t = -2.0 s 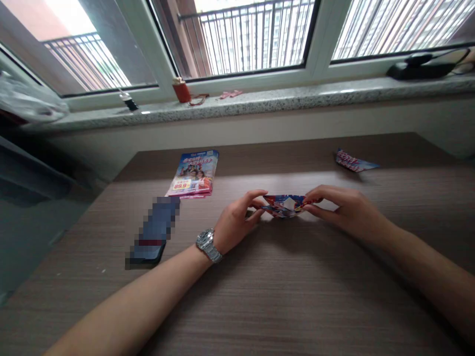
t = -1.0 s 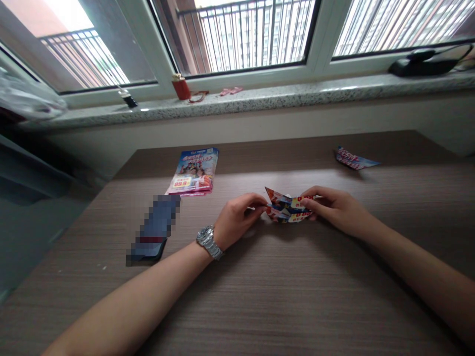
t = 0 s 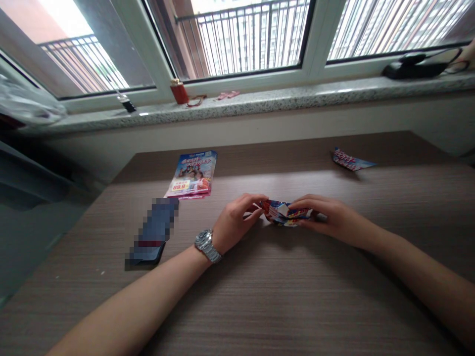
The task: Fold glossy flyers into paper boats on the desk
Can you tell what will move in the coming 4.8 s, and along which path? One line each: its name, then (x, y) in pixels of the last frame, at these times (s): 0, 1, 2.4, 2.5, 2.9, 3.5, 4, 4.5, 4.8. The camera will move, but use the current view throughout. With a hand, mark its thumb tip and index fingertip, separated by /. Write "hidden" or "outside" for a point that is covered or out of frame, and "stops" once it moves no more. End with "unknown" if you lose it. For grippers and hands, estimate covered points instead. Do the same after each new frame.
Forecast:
blue and pink paper boat: (351, 160) (351, 160) (320, 172) (310, 180) (289, 197) (280, 207) (280, 211) stops
left hand: (262, 212)/(268, 201) (268, 223)/(267, 214) (267, 220)/(268, 215) (267, 220)/(268, 215) (265, 218)/(269, 209) (264, 217)/(268, 209) (264, 217)/(271, 195) (265, 217)/(270, 206) (266, 218)/(272, 213)
right hand: (301, 222)/(289, 212) (303, 224)/(286, 215) (328, 178)/(327, 175) (322, 187)/(318, 183) (306, 205)/(300, 201) (298, 210)/(289, 208) (300, 221)/(287, 212) (301, 224)/(288, 212) (301, 226)/(285, 215)

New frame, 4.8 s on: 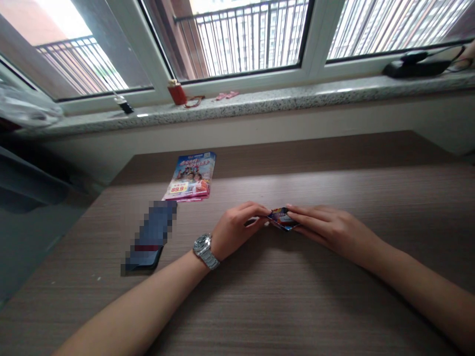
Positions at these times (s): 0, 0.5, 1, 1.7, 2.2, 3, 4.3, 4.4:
colorful paper boat: (284, 222) (283, 221) (284, 218) (330, 170) (337, 167) (340, 170) stops
blue and pink paper boat: (283, 217) (282, 215) (284, 213) (332, 165) (338, 163) stops
glossy flyer with white back: (191, 175) (191, 175) (191, 175) (191, 175) (191, 175) (191, 175) (205, 183) (215, 184)
left hand: (265, 221)/(272, 216) (265, 218)/(271, 218) (261, 215)/(268, 208) (259, 213)/(262, 197) (260, 214)/(263, 200) (262, 216)/(264, 206) (250, 208)/(243, 192) (253, 212)/(250, 199)
right hand: (301, 229)/(285, 218) (305, 227)/(289, 216) (311, 221)/(304, 220) (347, 178)/(346, 176) (348, 178)/(349, 177) (287, 219)/(291, 223) stops

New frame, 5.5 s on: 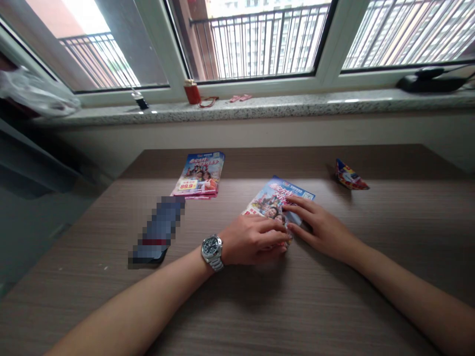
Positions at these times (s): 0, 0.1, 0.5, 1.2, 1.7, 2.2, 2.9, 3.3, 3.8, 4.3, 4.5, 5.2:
glossy flyer with white back: (276, 211) (277, 214) (281, 221) (287, 233) (286, 232) (281, 221) (279, 211) (279, 211) (279, 210) (280, 208) (282, 211) (281, 214)
left hand: (286, 255)/(290, 246) (280, 237)/(287, 226) (270, 226)/(276, 206) (281, 229)/(276, 199) (278, 229)/(274, 199) (279, 242)/(277, 205) (275, 252)/(279, 208) (274, 248)/(278, 209) (273, 236)/(278, 212) (275, 235)/(280, 216) (270, 223)/(272, 214) (267, 221)/(272, 192)
right hand: (291, 225)/(282, 209) (291, 227)/(281, 211) (291, 228)/(281, 214) (283, 227)/(276, 201) (289, 220)/(287, 193) (294, 221)/(284, 200) (294, 243)/(280, 217) (296, 247)/(281, 217) (297, 245)/(281, 216) (301, 224)/(296, 217) (303, 221)/(303, 210) (299, 218)/(299, 188)

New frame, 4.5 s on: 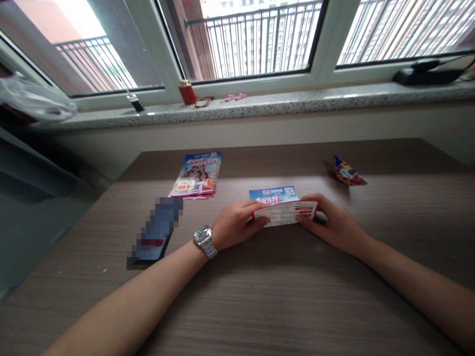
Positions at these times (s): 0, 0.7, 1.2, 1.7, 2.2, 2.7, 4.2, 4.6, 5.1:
glossy flyer with white back: (280, 209) (279, 212) (279, 214) (283, 222) (282, 228) stops
left hand: (267, 221)/(270, 212) (265, 219)/(269, 191) (262, 217)/(265, 199) (264, 223)/(270, 207) (266, 223)/(263, 209) stops
right hand: (300, 218)/(301, 207) (296, 215)/(296, 185) (295, 217)/(288, 198) (296, 213)/(293, 203) (292, 222)/(292, 211) (294, 221)/(292, 211) stops

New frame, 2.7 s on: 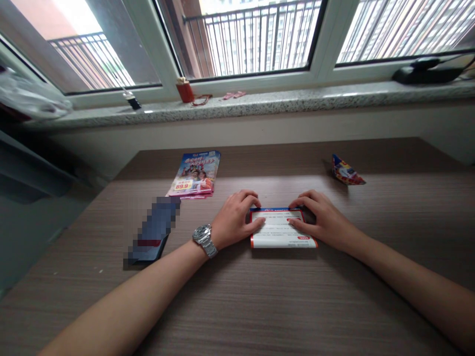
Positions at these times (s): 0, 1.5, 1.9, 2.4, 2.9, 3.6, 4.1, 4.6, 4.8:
left hand: (263, 221)/(261, 210) (260, 214)/(260, 209) (259, 215)/(260, 209) (260, 215)/(260, 209) (260, 215)/(260, 210) (261, 216)/(273, 213) (263, 218)/(276, 216) stops
right hand: (293, 221)/(291, 211) (293, 218)/(294, 212) (293, 217)/(293, 211) (292, 218)/(294, 212) (293, 217)/(294, 211) (292, 217)/(293, 211) (292, 218)/(293, 212) (296, 213)/(290, 206) (302, 210)/(290, 204)

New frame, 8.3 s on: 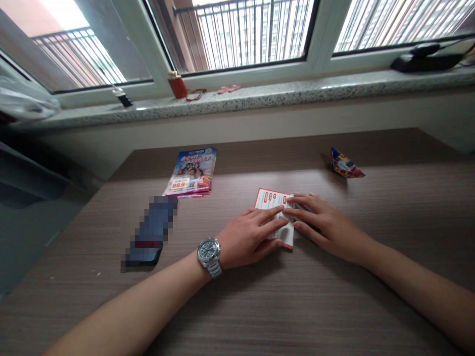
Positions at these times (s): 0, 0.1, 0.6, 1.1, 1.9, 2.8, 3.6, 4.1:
glossy flyer with white back: (273, 217) (276, 220) (279, 223) (278, 222) (277, 221) (279, 225) (279, 226) (280, 221)
left hand: (282, 244)/(289, 223) (279, 238)/(284, 218) (277, 236)/(282, 211) (277, 236)/(286, 213) (276, 235)/(284, 212) (278, 240)/(285, 214) (278, 242)/(284, 212) (271, 224)/(279, 207)
right hand: (298, 224)/(283, 212) (297, 225)/(282, 214) (298, 210)/(296, 209) (297, 216)/(298, 216) (310, 261)/(312, 262) (304, 223)/(303, 224) (292, 196)/(295, 199) (296, 227)/(289, 221)

